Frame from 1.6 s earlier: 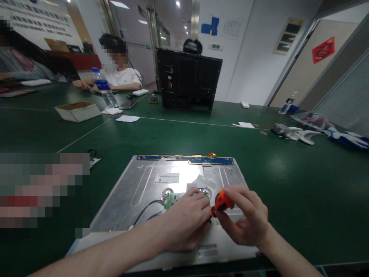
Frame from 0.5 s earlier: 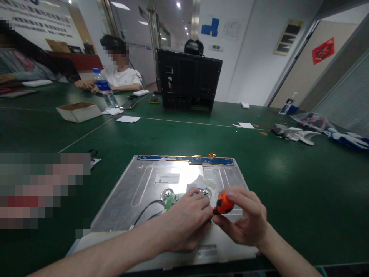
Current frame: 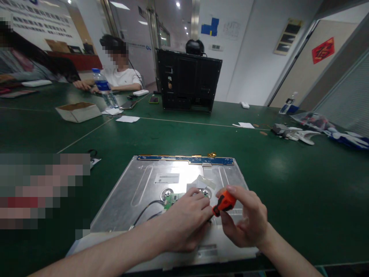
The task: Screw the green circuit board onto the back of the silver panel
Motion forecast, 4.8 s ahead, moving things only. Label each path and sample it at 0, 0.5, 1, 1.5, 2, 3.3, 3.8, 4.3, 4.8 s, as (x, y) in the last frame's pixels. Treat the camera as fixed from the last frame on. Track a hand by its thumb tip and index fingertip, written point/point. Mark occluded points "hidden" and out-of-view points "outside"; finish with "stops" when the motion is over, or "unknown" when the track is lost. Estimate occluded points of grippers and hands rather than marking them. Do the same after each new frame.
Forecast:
right hand: (175, 213)/(174, 192) (166, 215)/(171, 194) (168, 216)/(176, 196) (174, 213)/(177, 192) (170, 211)/(172, 192) (168, 210)/(170, 189) (168, 213)/(178, 196) (172, 210)/(173, 192) (167, 212)/(172, 192)

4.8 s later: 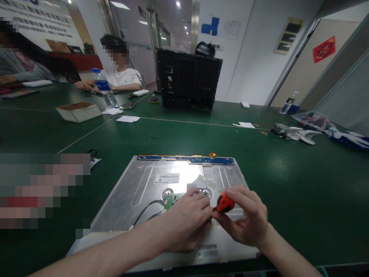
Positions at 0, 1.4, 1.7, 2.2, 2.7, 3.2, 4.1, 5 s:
right hand: (167, 212)/(172, 192) (170, 217)/(176, 197) (170, 213)/(175, 193) (174, 214)/(176, 194) (172, 210)/(177, 185) (167, 211)/(176, 183) (171, 212)/(179, 191) (171, 216)/(178, 194)

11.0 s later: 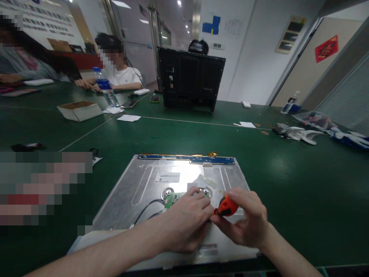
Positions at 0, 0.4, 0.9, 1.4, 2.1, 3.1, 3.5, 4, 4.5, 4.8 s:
orange and black screwdriver: (225, 207) (226, 205) (226, 206) (225, 206) (225, 207) (225, 204) (225, 204) (226, 205) (232, 209) (242, 210)
right hand: (169, 217)/(175, 195) (174, 216)/(177, 185) (168, 215)/(174, 190) (173, 214)/(178, 197) (165, 216)/(174, 197) (172, 212)/(182, 182) (171, 213)/(178, 187) (168, 214)/(180, 190) (173, 215)/(187, 197) (179, 214)/(202, 198)

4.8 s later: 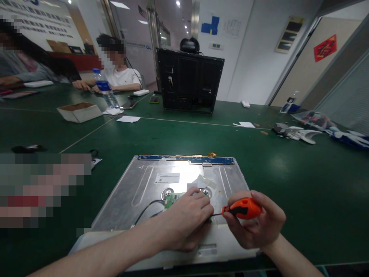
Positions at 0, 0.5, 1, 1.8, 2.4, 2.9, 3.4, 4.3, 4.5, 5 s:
orange and black screwdriver: (239, 209) (271, 187) (256, 213) (269, 221) (295, 197) (307, 194) (319, 174) (304, 177) (332, 192) (331, 193)
silver panel with green circuit board: (175, 204) (175, 204) (189, 210) (196, 213) (262, 210) (278, 199) (295, 193) (316, 183) stops
left hand: (154, 229)/(156, 225) (148, 194)/(146, 189) (73, 207)/(78, 199) (70, 221)/(80, 196) (134, 247)/(141, 199) (164, 240)/(162, 192) (186, 229)/(176, 187) (219, 218)/(201, 181) (222, 217)/(204, 180) (223, 217)/(204, 180)
right hand: (178, 214)/(200, 198) (196, 190)/(208, 171) (191, 209)/(183, 206) (197, 212)/(187, 200) (209, 186)/(211, 190) (228, 188)/(224, 186) (240, 172)/(238, 174) (233, 178)/(224, 176) (245, 189)/(242, 189) (245, 189)/(245, 192)

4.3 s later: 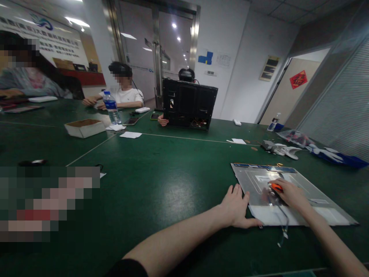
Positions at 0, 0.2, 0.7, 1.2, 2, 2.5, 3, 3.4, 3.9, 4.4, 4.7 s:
orange and black screwdriver: (277, 188) (299, 201) (297, 201) (280, 194) hidden hidden (275, 194) (233, 215) (185, 244) (212, 262) (238, 238)
silver panel with green circuit board: (283, 192) (284, 192) (281, 192) (290, 193) hidden hidden (295, 186) (268, 202) (246, 213) (216, 217) (191, 223)
left hand: (212, 229)/(195, 194) (214, 227)/(197, 193) (215, 227)/(197, 193) (211, 219)/(202, 196) (203, 247)/(197, 231) (201, 266)/(195, 246) (200, 265)/(193, 244) (186, 218)/(182, 206) (171, 203)/(166, 188) (137, 207)/(139, 190) (112, 208)/(119, 190)
right hand: (223, 191)/(216, 189) (234, 201)/(232, 201) (234, 201)/(234, 204) (220, 195)/(218, 193) unknown

